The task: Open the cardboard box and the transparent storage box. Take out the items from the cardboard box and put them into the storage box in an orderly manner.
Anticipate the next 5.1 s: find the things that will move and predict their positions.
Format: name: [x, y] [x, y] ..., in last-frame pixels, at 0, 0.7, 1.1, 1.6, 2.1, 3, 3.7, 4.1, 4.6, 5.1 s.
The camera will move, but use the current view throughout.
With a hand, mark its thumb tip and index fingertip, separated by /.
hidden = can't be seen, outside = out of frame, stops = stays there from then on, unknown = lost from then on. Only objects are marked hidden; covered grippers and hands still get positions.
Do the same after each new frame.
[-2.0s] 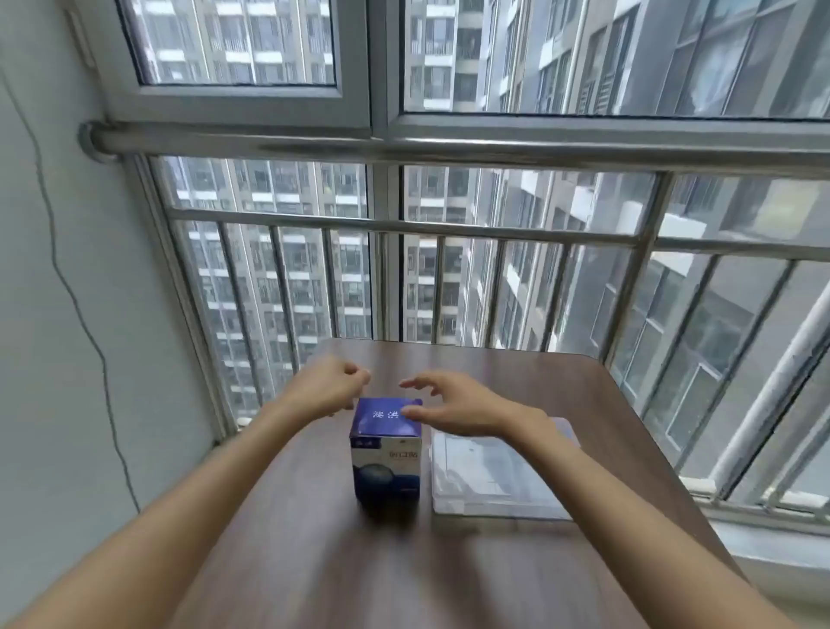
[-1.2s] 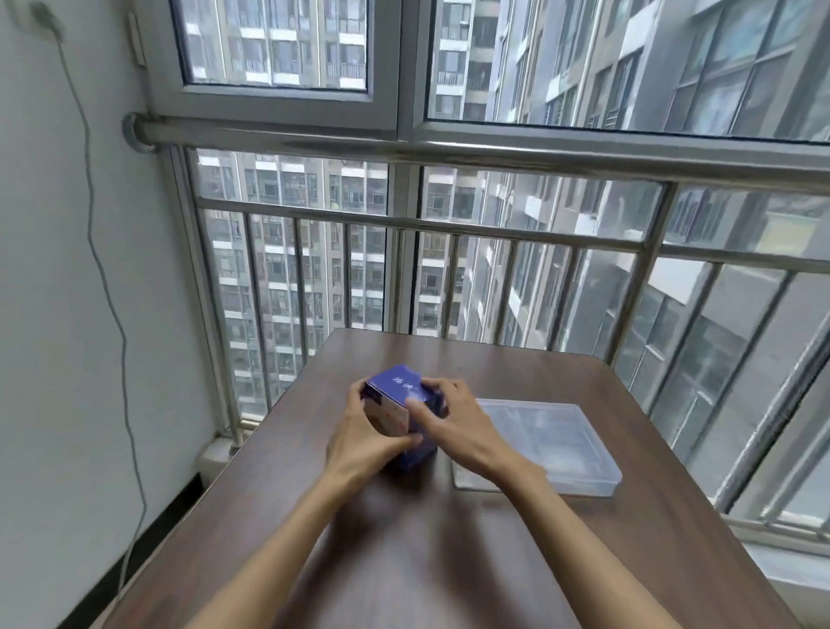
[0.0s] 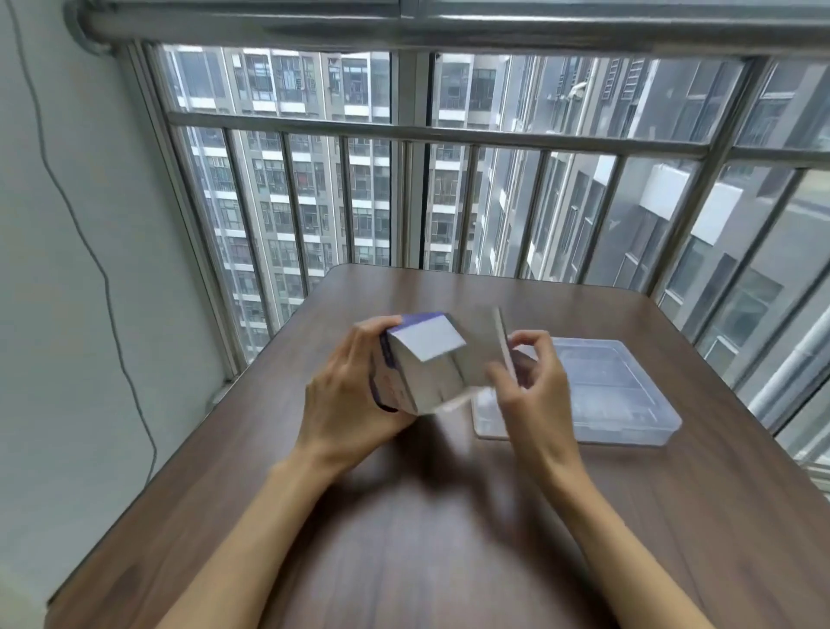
blue and white cardboard bandage box: [428, 364] [407, 385] [419, 351] [409, 342] stops
transparent plastic storage box: [581, 390] [581, 390] [581, 390] [581, 390] [556, 372] [557, 376] [555, 382] [547, 386] stops
left hand: [423, 398]/[400, 321] [341, 332]/[361, 361] [354, 331]/[376, 328] [548, 423]/[529, 385] [519, 413]/[509, 387] [525, 390]/[500, 386] [514, 413]/[496, 410] [469, 379]/[473, 370] [327, 301]/[306, 294] [419, 358]/[389, 313]
right hand: [478, 362]/[498, 350] [429, 345]/[440, 323] [494, 305]/[490, 305] [605, 380]/[606, 375] [590, 392]/[571, 438] [605, 387]/[595, 422] [617, 236]/[581, 252] [543, 334]/[545, 333] [494, 294]/[487, 273] [446, 302]/[433, 292]

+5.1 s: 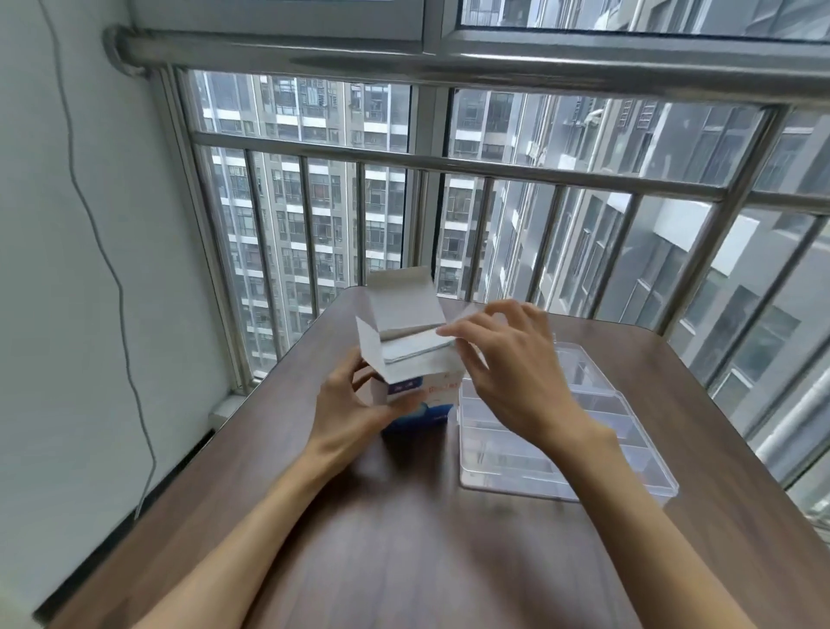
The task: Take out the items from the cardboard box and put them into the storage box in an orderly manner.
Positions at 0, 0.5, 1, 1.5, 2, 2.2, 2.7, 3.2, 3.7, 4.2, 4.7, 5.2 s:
blue and white cardboard bandage box: [418, 376] [424, 387] [405, 365] [409, 352] [409, 352] [409, 352] [409, 352] [409, 352] [409, 352] [388, 349] [401, 338] [401, 338]
transparent plastic storage box: [551, 438] [551, 438] [551, 438] [563, 440] [540, 441] [556, 451] [552, 457] [553, 465] [551, 456] stops
small stack of wrapped bandages: hidden [431, 355] [462, 287] [541, 355] [525, 372] [520, 374] [499, 409] [498, 416] [497, 425] stops
small stack of wrapped bandages: hidden hidden hidden hidden hidden hidden hidden hidden hidden hidden [454, 286] [506, 340]
left hand: [424, 397]/[396, 346] [436, 404]/[414, 354] [412, 380]/[383, 336] [486, 403]/[475, 394] [461, 390]/[440, 382] [480, 426]/[452, 403] [494, 421]/[487, 401] [490, 424]/[479, 413] [370, 306]/[324, 306] [360, 310]/[359, 327] [367, 215]/[374, 237] [507, 342]/[521, 331]
right hand: [453, 342]/[441, 330] [438, 352]/[425, 334] [461, 298]/[454, 284] [550, 361]/[535, 351] [533, 377]/[523, 366] [531, 383]/[518, 366] [523, 389]/[498, 394] [544, 415]/[501, 417] [404, 331]/[392, 325] [394, 326]/[386, 321] [457, 283]/[448, 271] [510, 332]/[511, 324]

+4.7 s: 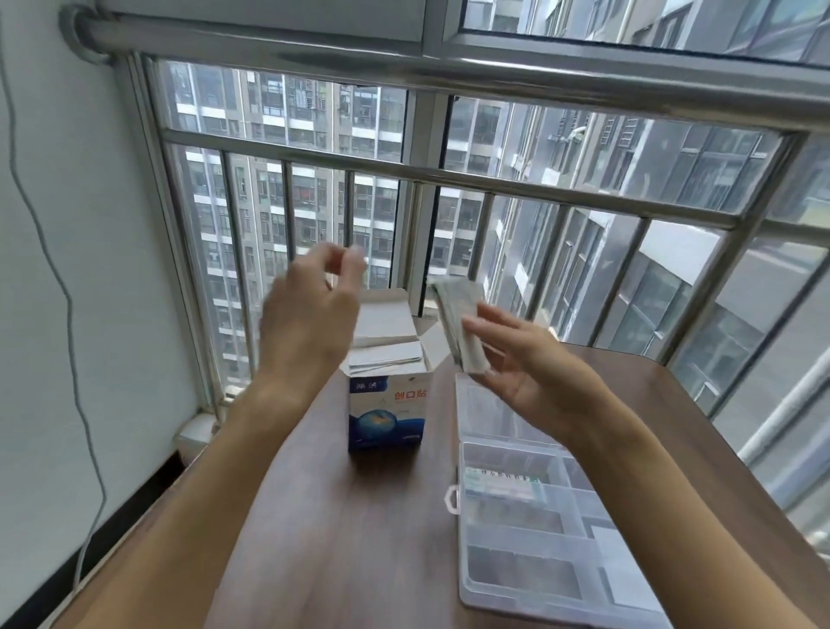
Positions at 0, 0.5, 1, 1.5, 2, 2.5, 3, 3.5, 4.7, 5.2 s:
green and white wrapped bandages: hidden hidden [532, 402] [551, 418] [537, 436] [501, 471] [509, 486] [509, 486] [509, 486] hidden
small stack of wrapped bandages: [460, 324] [522, 390] [495, 397] [488, 399] [463, 381] [468, 393] [477, 384] [500, 389] [521, 437] [503, 466]
left hand: [359, 239]/[366, 263] [520, 390]/[535, 377] [510, 396]/[523, 392] [496, 397]/[513, 393] [468, 375]/[486, 369] [469, 382]/[492, 382] [482, 377]/[498, 379] [498, 375]/[510, 370] [494, 398]/[479, 393] [514, 457]/[493, 455]
right hand: [465, 323]/[452, 304] [524, 380]/[524, 369] [522, 391]/[515, 388] [552, 408]/[533, 410] [540, 436]/[516, 423] [502, 461]/[490, 458] [512, 421]/[508, 413] [505, 371]/[498, 375] [524, 430]/[510, 413] [497, 459]/[491, 454]

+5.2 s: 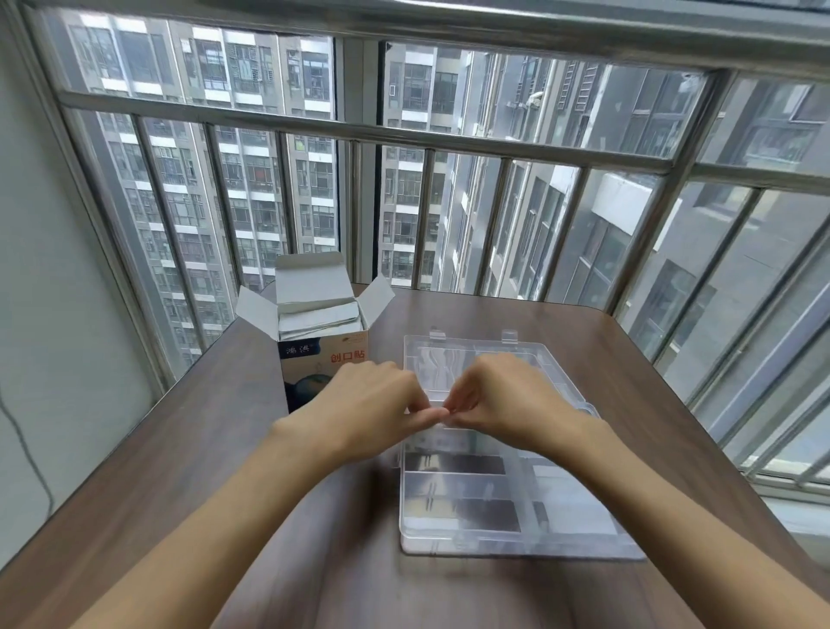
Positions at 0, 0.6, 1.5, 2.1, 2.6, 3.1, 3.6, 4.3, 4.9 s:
blue and white cardboard bandage box: [323, 351] [323, 351] [323, 351] [323, 351] [305, 361] [315, 358] stops
small stack of wrapped bandages: [444, 418] [442, 430] [442, 427] [443, 440] [443, 440] [443, 440] [443, 440] [443, 440] hidden
small stack of wrapped bandages: hidden hidden hidden hidden [307, 313] [366, 275] [442, 327] [433, 320] [441, 416]
left hand: [453, 407]/[437, 409] [438, 421]/[443, 417] [436, 413]/[438, 409] [301, 289]/[305, 280] [289, 333]/[294, 290] [304, 273]/[302, 231] [437, 319]/[449, 316] [432, 304]/[426, 302] [432, 398]/[436, 393]
right hand: [440, 412]/[435, 408] [446, 426]/[445, 421] [445, 422]/[445, 422] [329, 304]/[321, 304] [313, 308]/[337, 323] [377, 270]/[356, 279] [454, 309]/[446, 323] [424, 336]/[416, 309] [460, 405]/[447, 404]

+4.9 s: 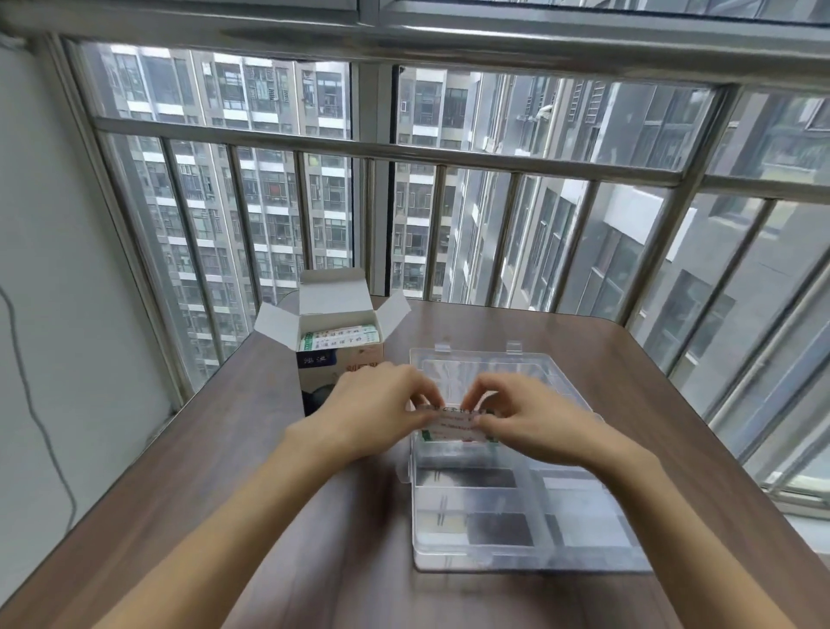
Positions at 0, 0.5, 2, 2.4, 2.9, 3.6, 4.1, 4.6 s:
small stack of wrapped bandages: [454, 424] [455, 434] [456, 444] stops
green and white wrapped bandages: hidden hidden hidden hidden hidden hidden [476, 339] [469, 417]
small stack of wrapped bandages: hidden hidden hidden [334, 331] [333, 337] [436, 332] [452, 356] [411, 342]
left hand: [445, 406]/[448, 401] [446, 419]/[439, 422] [305, 331]/[323, 324] [315, 341]/[321, 310] [316, 324]/[327, 316] [413, 293]/[422, 298] [459, 339]/[453, 331] [420, 324]/[422, 330]
right hand: [472, 414]/[460, 412] [465, 419]/[456, 417] [344, 328]/[342, 325] [347, 348]/[339, 338] [352, 341]/[346, 338] [437, 334]/[412, 330] [472, 343]/[461, 347] [477, 417]/[467, 406]

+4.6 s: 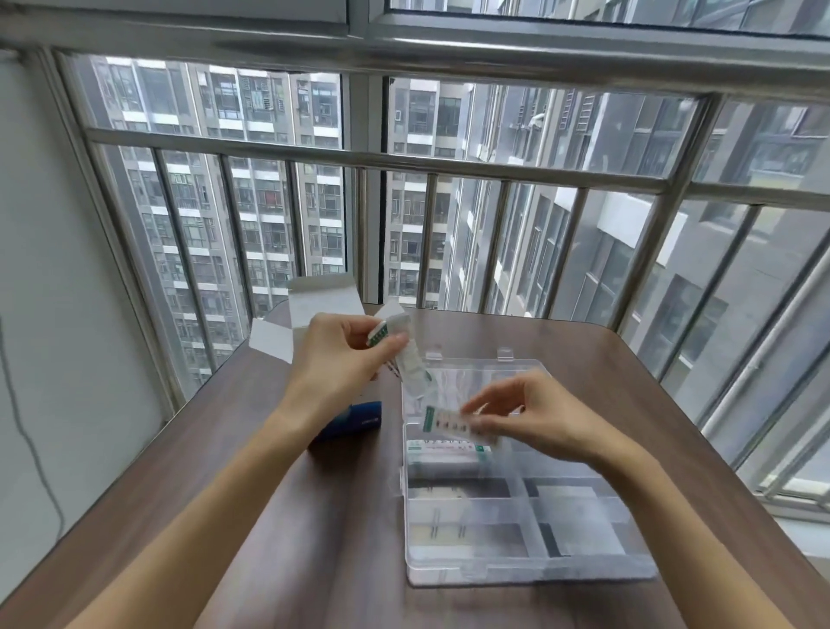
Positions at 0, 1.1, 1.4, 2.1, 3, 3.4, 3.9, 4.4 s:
green and white wrapped bandages: [459, 425] [449, 451] [449, 451] [449, 451] hidden hidden hidden hidden
small stack of wrapped bandages: [401, 350] [433, 354] [442, 361] [452, 416] [447, 445] [455, 444] stops
left hand: [409, 332]/[411, 338] [434, 337]/[438, 351] [421, 362]/[441, 357] [444, 408]/[441, 400] [441, 431]/[432, 430] [449, 456]/[438, 435] [454, 456]/[437, 437] [454, 448]/[442, 431]
right hand: [467, 425]/[458, 414] [455, 346]/[455, 344] [467, 348]/[468, 338] [465, 419]/[455, 403] [454, 438]/[455, 437] [470, 437]/[484, 424] [474, 438]/[496, 445] [479, 440]/[502, 449]

